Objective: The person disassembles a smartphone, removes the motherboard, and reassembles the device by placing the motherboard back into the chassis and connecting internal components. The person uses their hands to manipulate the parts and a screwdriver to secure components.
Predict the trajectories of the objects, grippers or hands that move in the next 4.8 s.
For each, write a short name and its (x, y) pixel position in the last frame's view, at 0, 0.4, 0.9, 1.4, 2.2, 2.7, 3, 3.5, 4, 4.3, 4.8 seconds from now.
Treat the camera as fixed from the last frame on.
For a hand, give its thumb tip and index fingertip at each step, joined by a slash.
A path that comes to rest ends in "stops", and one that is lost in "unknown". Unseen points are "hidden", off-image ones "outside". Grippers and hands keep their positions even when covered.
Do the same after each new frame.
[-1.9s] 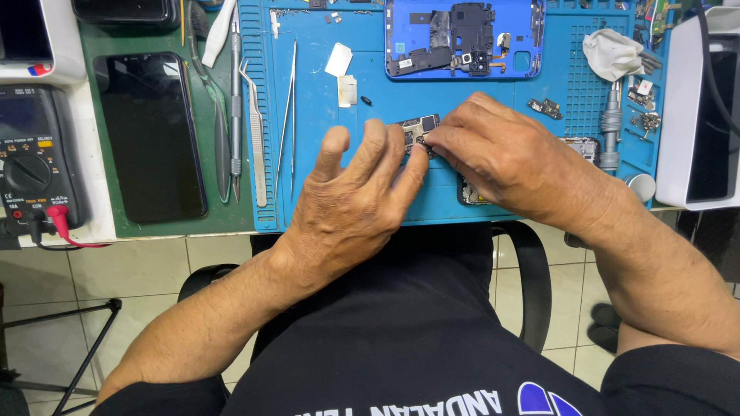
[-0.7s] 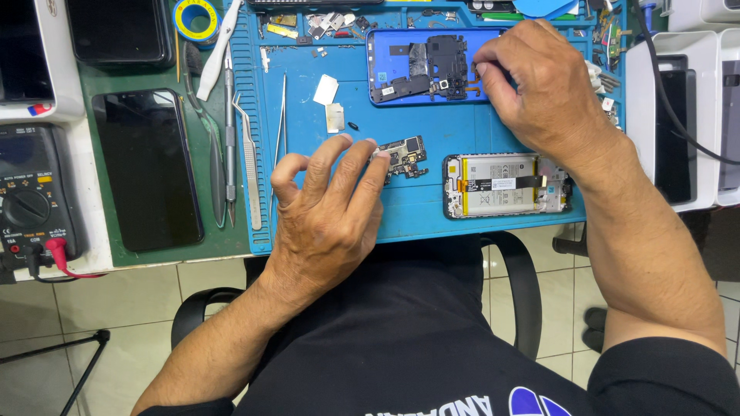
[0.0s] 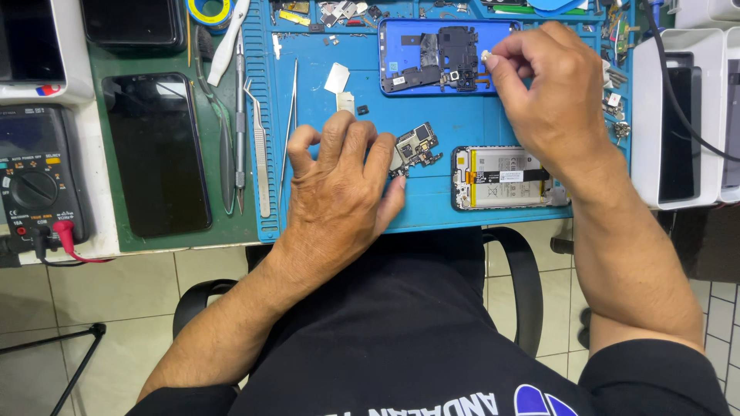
small silver camera module: (487, 57) (426, 148) (411, 152) (412, 149) (419, 153) hidden hidden hidden hidden hidden hidden
left hand: (398, 175)/(381, 149) (415, 174)/(366, 164) (381, 167)/(395, 143) (385, 167)/(405, 147) (395, 170)/(405, 146) (402, 176)/(406, 148) (411, 173)/(395, 138) (382, 166)/(386, 154) (384, 170)/(378, 124) (390, 179)/(382, 135) (392, 178)/(377, 132)
right hand: (488, 59)/(495, 62) (430, 148)/(436, 150) (417, 150)/(422, 151) (417, 150)/(419, 150) (425, 154)/(429, 148) (437, 144)/(439, 126) (425, 142)/(433, 132) (428, 137)/(438, 135) (424, 119)/(432, 129) (516, 44)/(509, 44) (526, 26)/(517, 21)

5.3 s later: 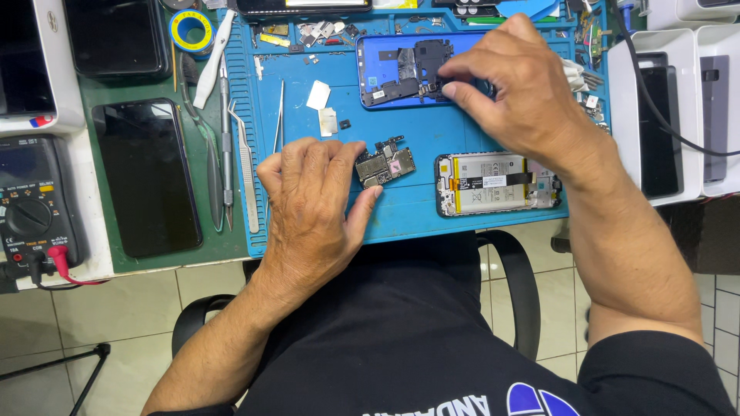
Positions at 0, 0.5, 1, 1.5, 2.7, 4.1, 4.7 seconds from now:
small square camera module: (422, 110) (412, 131) (401, 153) stops
left hand: (378, 190)/(360, 149) (375, 189)/(358, 146) (373, 188)/(353, 141) (366, 181)/(378, 157) (375, 176)/(385, 154) (372, 183)/(381, 156) (373, 182)/(387, 154)
right hand: (444, 87)/(447, 70) (430, 89)/(438, 83) (411, 151)/(412, 150) (403, 152)/(399, 151) (403, 160)/(400, 162) (406, 151)/(405, 148) (403, 154)/(403, 151)

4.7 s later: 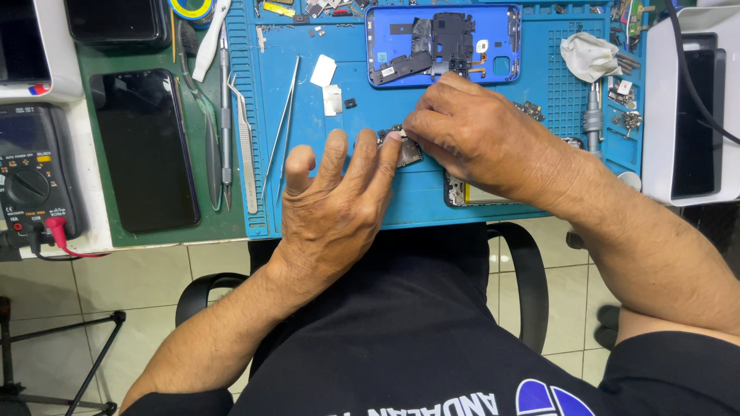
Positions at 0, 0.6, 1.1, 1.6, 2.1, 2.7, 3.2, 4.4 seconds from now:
phone motherboard: (402, 148) (403, 148) (403, 145) (389, 153) (412, 148) (426, 201) (435, 211) (635, 171)
phone chassis with battery: (486, 191) (486, 191) (486, 191) (486, 191) (486, 191) (486, 191) (486, 191) (506, 175)
left hand: (376, 165)/(392, 135) (384, 161)/(390, 133) (385, 158)/(390, 135) (370, 162)/(357, 149) (382, 181)/(390, 181) (432, 241)/(412, 155) (446, 258)/(414, 172) (480, 184)/(497, 162)
right hand: (410, 137)/(410, 133) (409, 133)/(413, 134) (414, 147)/(404, 121) (404, 164)/(411, 129) (446, 161)/(424, 131) (446, 181)/(424, 171) (437, 252)/(452, 168) (613, 220)/(672, 145)

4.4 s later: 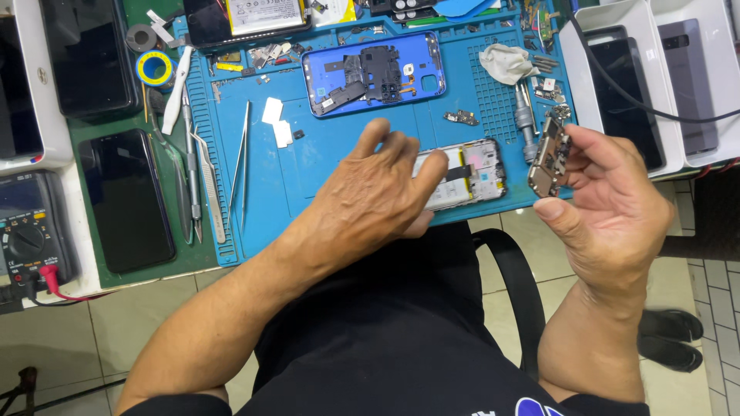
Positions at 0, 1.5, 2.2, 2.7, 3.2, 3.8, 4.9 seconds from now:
phone motherboard: (549, 156) (401, 180) (396, 181) stops
phone chassis with battery: (442, 178) (347, 191) stops
left hand: (421, 190)/(424, 166) (337, 221)/(328, 153) (367, 226)/(348, 155) (400, 196)/(381, 155) (401, 197)/(381, 153) (395, 202)/(386, 167) (396, 196)/(383, 162)
right hand: (538, 203)/(578, 128) (416, 212)/(405, 146) (412, 214)/(399, 147) (409, 214)/(398, 145) (411, 204)/(416, 166) (408, 208)/(412, 177) (407, 205)/(406, 171)

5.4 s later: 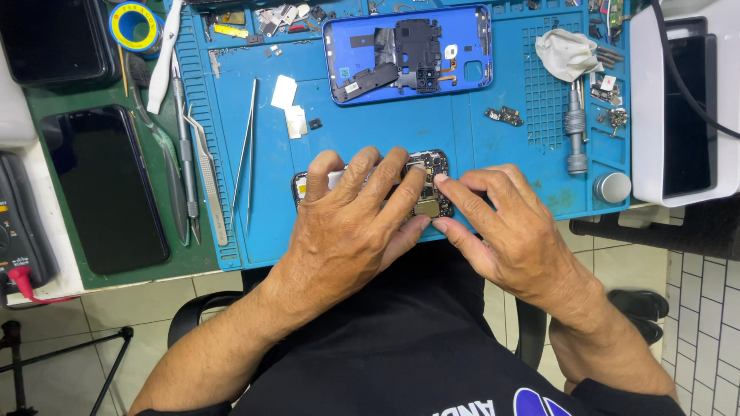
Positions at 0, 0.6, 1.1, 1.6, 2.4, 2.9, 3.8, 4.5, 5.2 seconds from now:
phone motherboard: (427, 185) (428, 182) (431, 179) (432, 179) (430, 181) (430, 185) (427, 189) (472, 195) (477, 180)
left hand: (426, 206)/(414, 169) (425, 203)/(416, 159) (427, 199)/(417, 157) (425, 195)/(416, 156) (428, 201)/(418, 159) (427, 210)/(412, 155) (427, 226)/(411, 162) (409, 239)/(401, 165) (405, 233)/(392, 183)
right hand: (436, 218)/(442, 180) (435, 216)/(444, 177) (437, 217)/(445, 176) (437, 218)/(444, 175) (436, 217)/(443, 175) (433, 225)/(451, 162) (434, 232)/(447, 160) (473, 209)/(489, 192) (484, 192)/(482, 193)

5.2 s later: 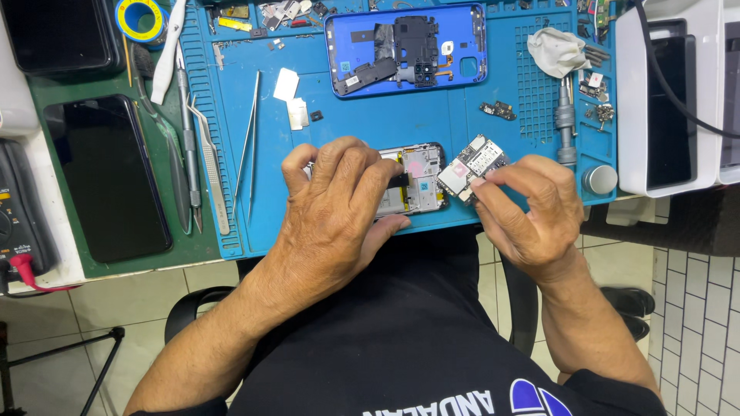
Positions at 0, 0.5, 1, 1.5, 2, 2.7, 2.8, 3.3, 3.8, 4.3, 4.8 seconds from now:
phone motherboard: (473, 169) (471, 171) (472, 174) (499, 163) (510, 158) (515, 155) (515, 155) (514, 151) (512, 149) (468, 177) (441, 190)
left hand: (404, 220)/(393, 169) (413, 208)/(399, 178) (401, 195)/(392, 186) (365, 183)/(379, 171) (384, 187)/(388, 172) (400, 200)/(392, 178) (384, 181)/(407, 159) (384, 188)/(396, 177) (446, 199)/(426, 146) (443, 215)/(414, 151) (442, 223)/(421, 153)
right hand: (480, 181)/(478, 180) (480, 185)/(482, 184) (483, 186)/(480, 186) (502, 181)/(511, 180) (510, 172)/(523, 174) (515, 163)/(529, 170) (515, 161)/(529, 168) (515, 159)/(526, 165) (514, 157)/(523, 162) (475, 181)/(503, 145) (451, 199)/(466, 157)

